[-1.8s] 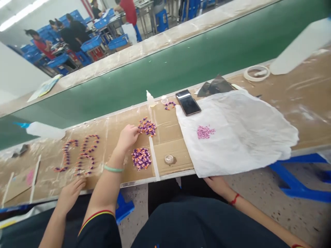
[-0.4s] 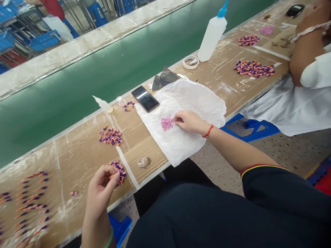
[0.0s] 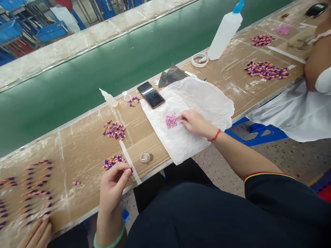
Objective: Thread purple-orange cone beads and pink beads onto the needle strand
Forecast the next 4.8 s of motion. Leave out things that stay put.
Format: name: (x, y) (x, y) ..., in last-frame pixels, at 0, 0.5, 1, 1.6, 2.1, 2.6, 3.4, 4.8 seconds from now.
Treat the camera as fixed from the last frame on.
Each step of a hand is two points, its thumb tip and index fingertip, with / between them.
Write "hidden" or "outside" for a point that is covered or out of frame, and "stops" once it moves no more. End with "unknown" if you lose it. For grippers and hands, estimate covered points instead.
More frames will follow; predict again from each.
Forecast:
purple-orange cone bead: (131, 170) (168, 169) (168, 177) (161, 186) (158, 177) (156, 175) (154, 175) (134, 180)
small pink bead: (179, 120) (167, 146) (167, 155) hidden hidden hidden (155, 171) (140, 167)
left hand: (130, 168)/(131, 170) (169, 162)/(168, 144) (169, 170)/(171, 154) (162, 179)/(167, 168) (158, 170)/(159, 170) (155, 166)/(154, 174) (152, 171)/(154, 172) (135, 183)/(134, 180)
right hand: (181, 121)/(182, 123) (169, 146)/(172, 150) (169, 153)/(171, 160) (169, 164)/(162, 176) (156, 167)/(158, 171) (159, 165)/(159, 168) (155, 167)/(160, 173) (140, 167)/(146, 167)

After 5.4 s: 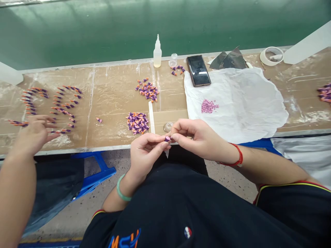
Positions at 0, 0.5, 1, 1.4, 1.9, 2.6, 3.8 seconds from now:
left hand: (169, 143)/(166, 140) (170, 143)/(166, 140) (169, 141)/(164, 139) (168, 141)/(165, 140) (169, 141)/(165, 140) (169, 142)/(165, 141) (166, 138)/(161, 133)

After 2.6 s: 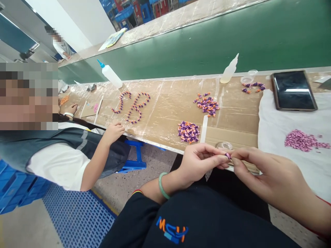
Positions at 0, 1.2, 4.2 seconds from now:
left hand: (235, 159)/(223, 157) (228, 154)/(222, 147) (212, 169)/(199, 163)
right hand: (234, 158)/(230, 160) (236, 151)/(233, 156) (239, 193)/(239, 180)

